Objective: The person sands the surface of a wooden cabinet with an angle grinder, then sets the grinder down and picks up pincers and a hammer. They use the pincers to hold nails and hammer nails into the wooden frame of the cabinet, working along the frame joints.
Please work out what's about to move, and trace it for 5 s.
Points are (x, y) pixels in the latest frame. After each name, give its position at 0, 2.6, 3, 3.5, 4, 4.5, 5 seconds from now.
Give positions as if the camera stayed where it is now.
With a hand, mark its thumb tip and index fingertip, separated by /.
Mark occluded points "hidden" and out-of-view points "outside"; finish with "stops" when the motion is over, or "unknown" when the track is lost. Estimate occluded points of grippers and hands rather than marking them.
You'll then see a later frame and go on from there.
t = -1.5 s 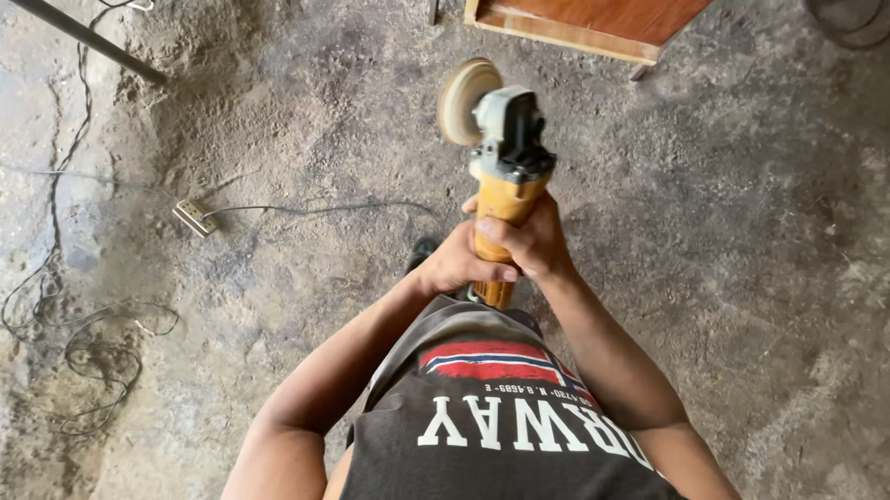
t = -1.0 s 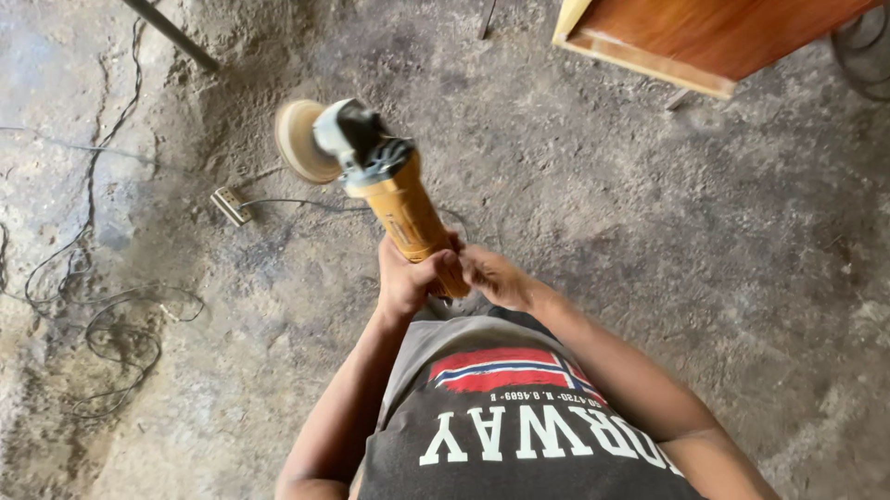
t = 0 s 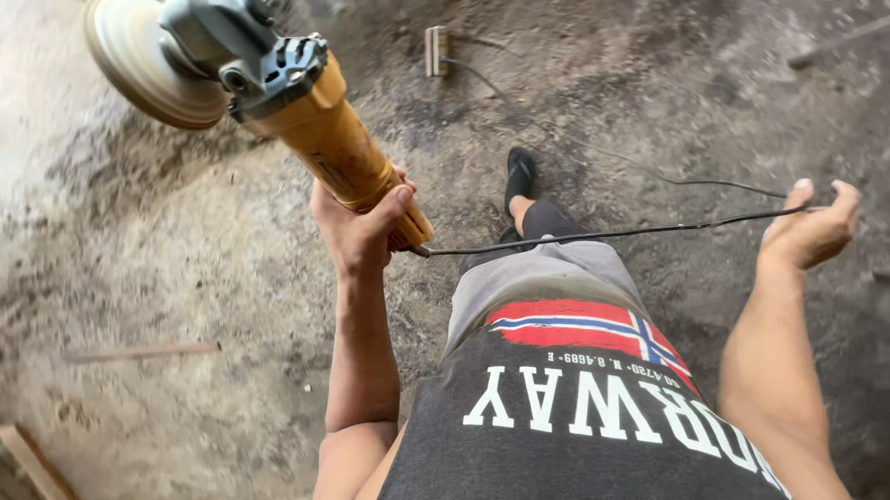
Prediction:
yellow angle grinder: (306, 118) outside hidden hidden hidden hidden outside
black power cord: (654, 229) outside hidden hidden hidden hidden outside
left hand: (405, 188)/(372, 158) outside outside unknown

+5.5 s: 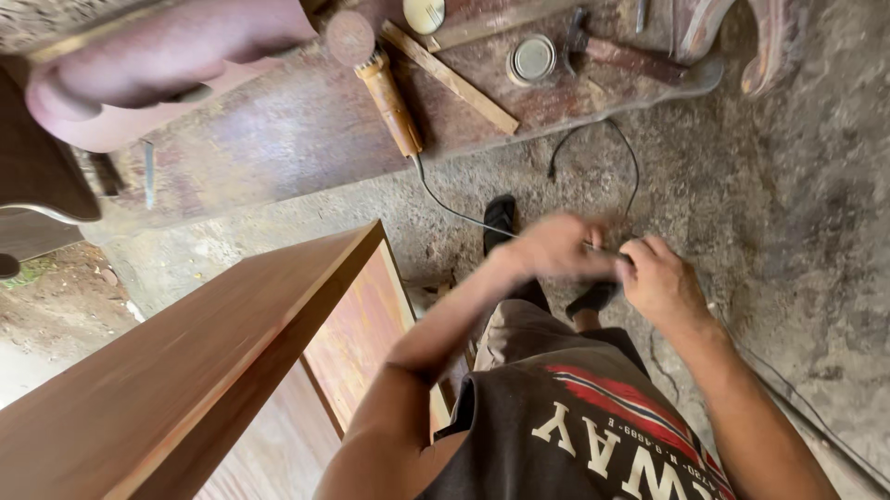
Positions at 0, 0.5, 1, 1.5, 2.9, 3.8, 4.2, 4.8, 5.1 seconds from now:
black power cord: (556, 239) (553, 125) (506, 273) hidden hidden hidden hidden hidden hidden
left hand: (602, 249)/(602, 214) (361, 130)/(383, 140) (546, 212)/(542, 204) unknown
right hand: (620, 266)/(626, 257) (723, 249)/(725, 254) (760, 113)/(709, 110) (687, 259)/(695, 247) outside outside outside outside outside

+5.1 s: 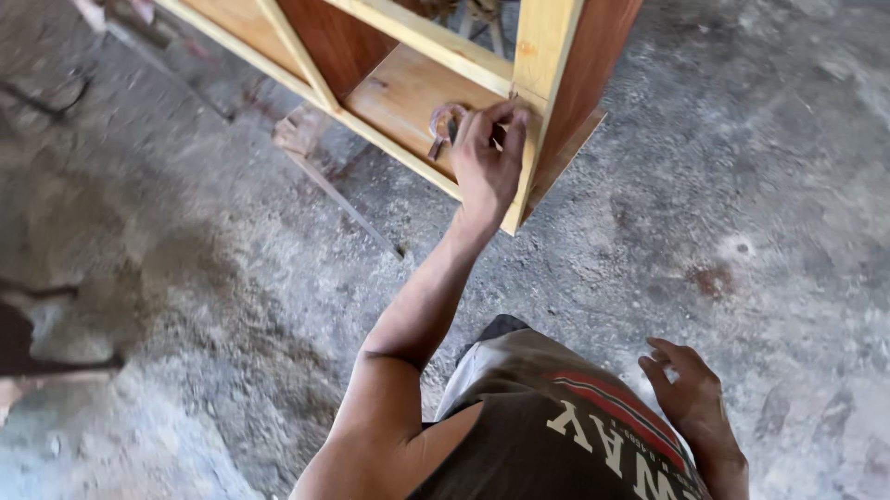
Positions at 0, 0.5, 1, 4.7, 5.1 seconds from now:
left hand: (521, 115)/(511, 107) (621, 270)/(606, 271) (667, 219)/(660, 219) unknown
right hand: (647, 362)/(655, 340) (700, 356)/(698, 335) (712, 248)/(708, 226) outside outside

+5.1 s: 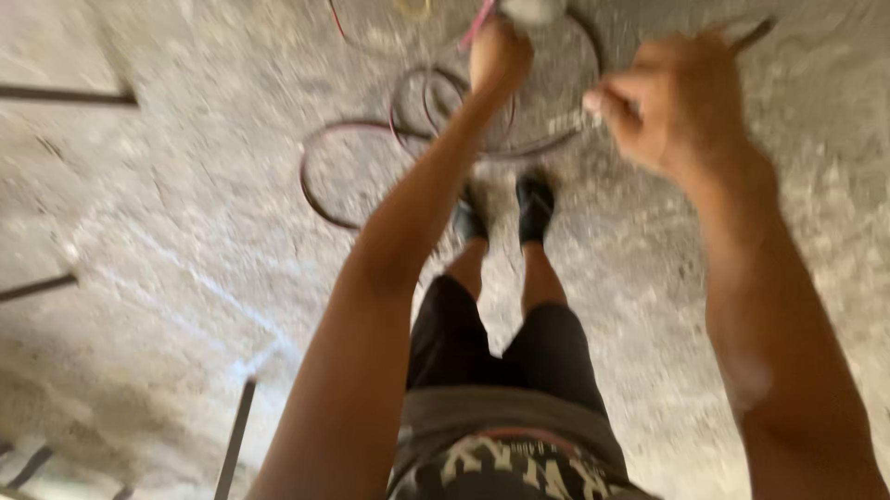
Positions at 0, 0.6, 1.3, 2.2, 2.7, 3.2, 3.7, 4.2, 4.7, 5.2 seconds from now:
reddish air hose: (501, 153) (494, 111) (397, 169) (482, 145) (501, 142) (420, 285) (420, 285) (420, 285) hidden hidden
right hand: (584, 91)/(609, 90) (518, 135)/(531, 124) (477, 293)/(501, 305) (817, 4)/(822, 67) (709, 46)/(724, 72) (463, 227)/(468, 219) outside outside outside outside

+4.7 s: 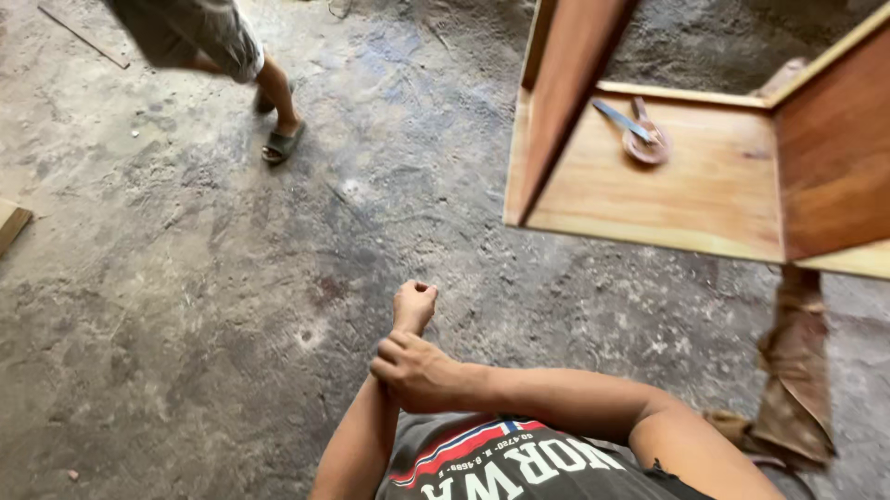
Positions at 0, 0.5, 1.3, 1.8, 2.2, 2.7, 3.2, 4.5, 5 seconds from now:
left hand: (436, 284)/(429, 290) (368, 132)/(362, 142) outside outside outside outside outside outside outside
right hand: (392, 374)/(385, 361) (309, 145)/(313, 139) outside outside outside outside outside outside outside

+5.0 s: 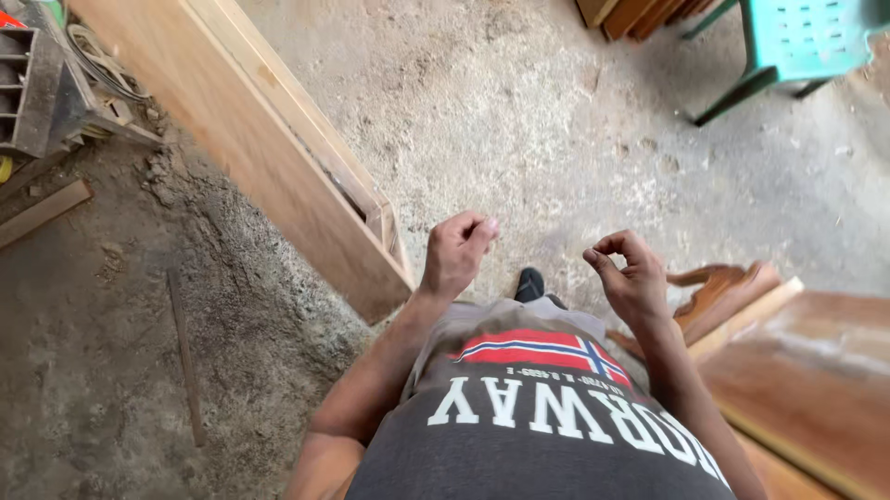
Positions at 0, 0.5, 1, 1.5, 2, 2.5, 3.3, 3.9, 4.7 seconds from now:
orange-handled pincers: hidden hidden hidden hidden outside outside outside outside (465, 84)
left hand: (493, 222)/(491, 226) (444, 39)/(450, 55) outside outside outside outside outside outside (497, 73)/(499, 101)
right hand: (590, 250)/(599, 250) outside outside outside outside outside outside outside (444, 98)/(449, 100)

